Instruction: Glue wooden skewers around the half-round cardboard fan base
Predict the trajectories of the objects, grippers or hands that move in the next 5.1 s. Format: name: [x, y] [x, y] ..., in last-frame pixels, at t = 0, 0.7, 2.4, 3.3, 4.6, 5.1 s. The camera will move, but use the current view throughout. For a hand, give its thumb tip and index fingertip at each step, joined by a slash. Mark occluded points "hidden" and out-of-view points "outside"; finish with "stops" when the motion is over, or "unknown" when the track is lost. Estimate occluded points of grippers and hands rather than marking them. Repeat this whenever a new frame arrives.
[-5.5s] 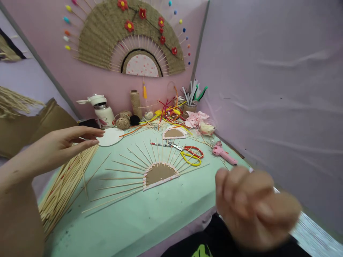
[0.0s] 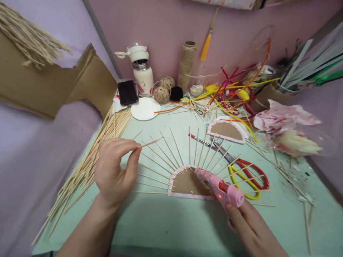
pink hot glue gun: hidden [213, 184] [212, 185] [214, 191] hidden [303, 191]
single wooden skewer: [147, 144] [150, 143] [152, 144] [154, 143] [178, 168] [182, 153]
left hand: [139, 150]/[139, 147] [135, 151]/[137, 148] [134, 152]/[138, 149] [135, 153]/[139, 150] [154, 156]/[163, 155] [179, 138]/[178, 141]

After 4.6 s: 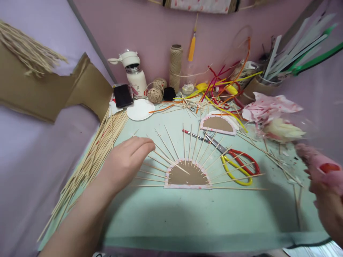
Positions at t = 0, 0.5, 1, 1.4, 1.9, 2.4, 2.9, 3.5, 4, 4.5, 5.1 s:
pink hot glue gun: hidden [292, 173] [292, 165] [314, 175] stops
red and yellow handled scissors: [229, 157] [229, 157] [229, 157] [229, 157] [229, 157] [229, 157] [227, 154] [226, 155] [227, 155] [230, 150] [250, 147]
single wooden skewer: [170, 158] [176, 148] [180, 149] stops
half-round cardboard piece with pink trim, without skewers: [218, 124] [218, 124] [218, 124] [218, 124] [218, 124] [218, 124] [218, 124] [218, 124] [218, 124] [218, 124] [225, 121]
left hand: [147, 150]/[156, 149] [172, 133]/[172, 137] [176, 137]/[175, 139] stops

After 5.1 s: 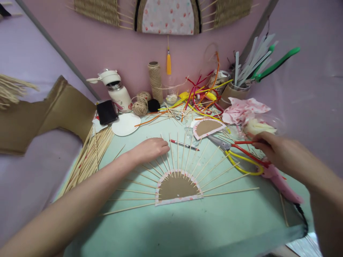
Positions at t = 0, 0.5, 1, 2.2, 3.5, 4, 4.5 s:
red and yellow handled scissors: [234, 150] hidden hidden [172, 129] [170, 133] [173, 132] [173, 132]
left hand: [164, 150]/[163, 152] [165, 150]/[163, 152] [164, 150]/[163, 152] [165, 150]/[161, 154] [146, 141]/[151, 140] [141, 144]/[144, 145] [146, 146]/[144, 147]

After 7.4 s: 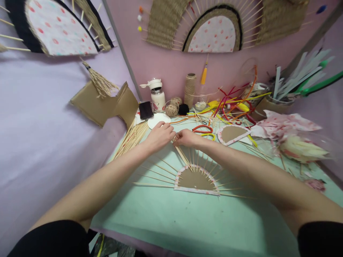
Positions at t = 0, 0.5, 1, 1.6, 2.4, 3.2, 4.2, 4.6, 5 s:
red and yellow handled scissors: [200, 132] [200, 132] [197, 134] [197, 134] [190, 135] [180, 141] [177, 142] stops
small bunch of wooden skewers: [180, 153] [178, 147] [175, 137] [183, 137] [184, 136] [182, 136] [149, 150] [140, 168] [135, 170]
left hand: [171, 135]/[171, 136] [181, 137]/[181, 139] [181, 145]/[180, 146] [191, 148]/[187, 143] [190, 150]/[189, 147] [188, 151]/[186, 150] [162, 158]/[159, 160] [153, 166]/[151, 169] [148, 169]/[146, 171]
right hand: [174, 145]/[179, 144] [171, 138]/[174, 137] [201, 128]/[199, 126] [199, 130]/[196, 128] [197, 125]/[194, 125] [183, 131]/[182, 131] [189, 155]/[190, 149] [189, 160]/[188, 153] [188, 160]/[188, 156]

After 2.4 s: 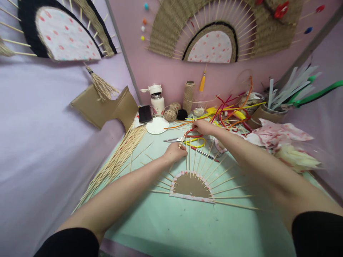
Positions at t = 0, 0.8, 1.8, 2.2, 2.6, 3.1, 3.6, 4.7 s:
red and yellow handled scissors: [188, 140] [177, 146] [174, 147] stops
small bunch of wooden skewers: [181, 141] [180, 141] [146, 154] [136, 172] [131, 174] [134, 178] [131, 177] [131, 178]
left hand: [187, 155]/[186, 153] [184, 157]/[183, 155] [159, 163]/[156, 165] [149, 171]/[147, 173] [144, 174]/[142, 176] [146, 179]/[144, 181] [145, 180]/[142, 182] [144, 181]/[142, 183]
right hand: [194, 130]/[192, 131] [181, 136]/[179, 136] [186, 161]/[187, 155] [185, 166]/[185, 158] [185, 165]/[185, 161] [185, 165]/[184, 160] [186, 167]/[184, 161] [187, 174]/[185, 167]

